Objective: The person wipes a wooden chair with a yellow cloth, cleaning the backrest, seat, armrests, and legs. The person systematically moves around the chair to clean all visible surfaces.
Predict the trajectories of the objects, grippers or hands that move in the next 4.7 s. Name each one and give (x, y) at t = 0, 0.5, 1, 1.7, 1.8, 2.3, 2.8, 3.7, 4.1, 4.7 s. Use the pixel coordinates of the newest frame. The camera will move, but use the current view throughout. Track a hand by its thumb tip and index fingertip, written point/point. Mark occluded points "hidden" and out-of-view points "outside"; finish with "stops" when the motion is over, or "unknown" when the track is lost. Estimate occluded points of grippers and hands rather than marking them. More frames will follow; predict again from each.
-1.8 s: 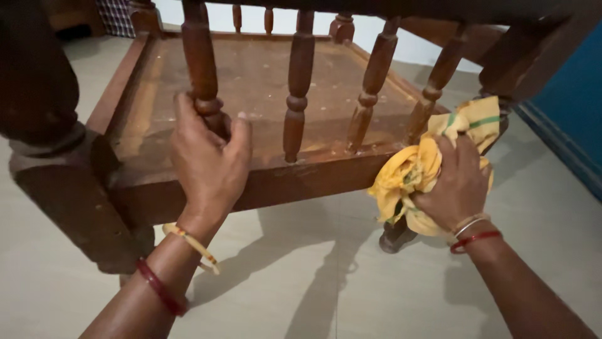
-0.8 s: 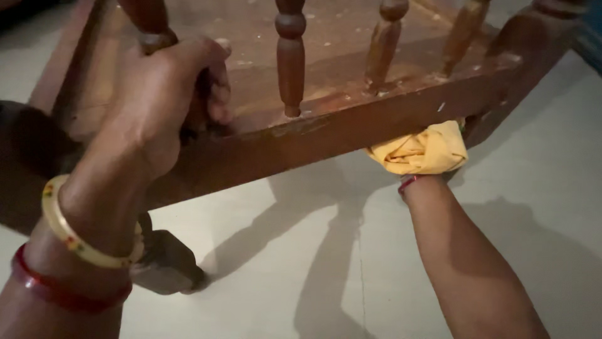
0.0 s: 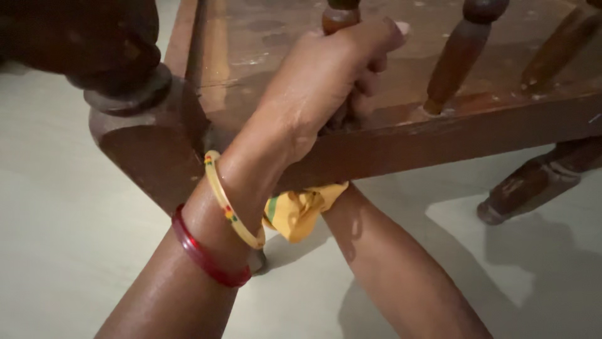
yellow cloth with green stripes: (299, 209) (404, 219) (377, 182) (432, 212) (450, 210) (441, 223) (433, 188) (345, 184) (359, 189) (590, 181)
left hand: (392, 32)/(371, 73) (383, 31)/(367, 68) (352, 25)/(344, 56) (396, 198)/(420, 173) (397, 254)/(415, 219) (406, 209)/(413, 207) (400, 152)/(410, 153) (262, 173)/(261, 163) (273, 179)/(273, 175) (540, 204)/(527, 185)
right hand: (316, 144)/(329, 126) (351, 133)/(361, 123) (350, 149)/(359, 140) (455, 156)/(431, 153) (470, 159)/(444, 154) (444, 194)/(452, 168) (440, 168)/(450, 143) (395, 167)/(407, 150) (400, 190)/(411, 171) (549, 195)/(601, 160)

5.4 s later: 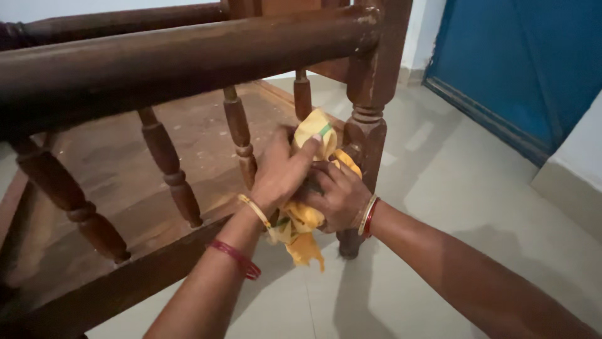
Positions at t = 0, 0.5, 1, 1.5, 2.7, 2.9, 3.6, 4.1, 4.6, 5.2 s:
yellow cloth with green stripes: (315, 184) (335, 160) (338, 172) (376, 33) (349, 153) (353, 143) (347, 156) (364, 170) (352, 127) (355, 143)
left hand: (317, 140)/(294, 133) (312, 124)/(307, 136) (311, 119)/(300, 141) (304, 136)/(296, 146) (316, 154)/(301, 157) (316, 151)/(300, 151) (317, 151)/(305, 156) (312, 152)/(304, 152) (316, 157)/(306, 153) (316, 162)/(276, 127)
right hand: (314, 216)/(303, 191) (324, 173)/(329, 138) (332, 186)/(327, 155) (364, 34)/outside (347, 119)/(384, 95) (350, 118)/(376, 98) (339, 140)/(373, 118) (359, 168)/(359, 147) (336, 167)/(333, 128) (354, 156)/(352, 125)

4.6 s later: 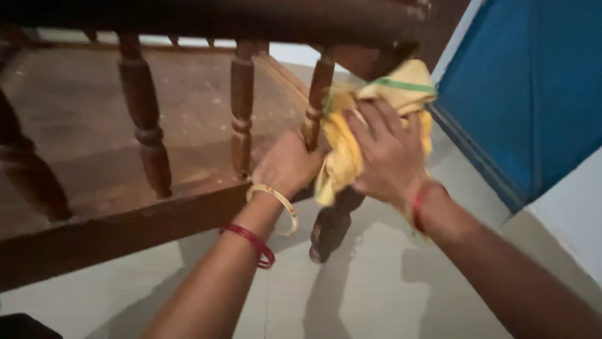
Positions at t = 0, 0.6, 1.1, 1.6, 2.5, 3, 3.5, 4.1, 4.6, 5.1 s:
yellow cloth with green stripes: (376, 122) (378, 143) outside (382, 65) (404, 181) (372, 158) (364, 187) (358, 206) (363, 210) (359, 224)
left hand: (328, 151)/(315, 145) (329, 157)/(286, 107) (428, 135)/(393, 82) outside/(409, 2) (377, 114)/(351, 120) (372, 98)/(366, 96) (399, 120)/(372, 108) (402, 140)/(378, 114) (395, 144)/(371, 101) (395, 156)/(376, 124)
right hand: (347, 166)/(355, 120) (372, 158)/(380, 121) outside (378, 120)/outside (397, 173)/(418, 155) (356, 158)/(384, 146) (350, 186)/(381, 167) (340, 203)/(371, 188) (336, 205)/(366, 189) (355, 197)/(350, 185)

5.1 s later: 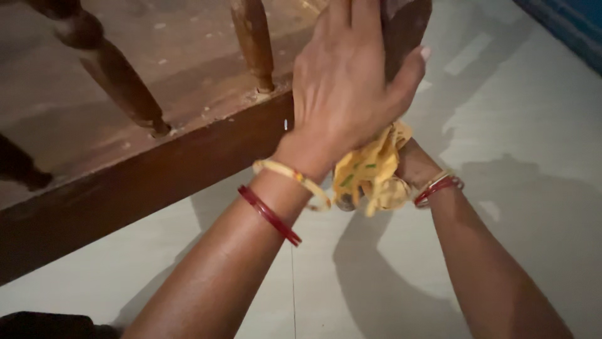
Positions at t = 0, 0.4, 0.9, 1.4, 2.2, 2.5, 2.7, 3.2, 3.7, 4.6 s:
yellow cloth with green stripes: (374, 171) (365, 174) (373, 196) (372, 201) (377, 182) (367, 210) (366, 217) (364, 190) (363, 219) (376, 173)
left hand: (418, 59)/outside (339, 177)/(323, 143) (397, 156)/(373, 126) (396, 147)/(367, 116) (389, 156)/(361, 127) (383, 151)/(357, 132) (379, 148)/(356, 133) (380, 154)/(362, 139) (375, 155)/(360, 136) (338, 142)/(345, 135)
right hand: (366, 135)/(361, 116) (352, 181)/(364, 157) (364, 197)/(390, 160) (363, 193)/(378, 173) (357, 180)/(389, 148) (346, 210)/(368, 187) (350, 223)/(365, 201) (329, 204)/(320, 186) (339, 223)/(332, 209) (362, 167)/(361, 149)

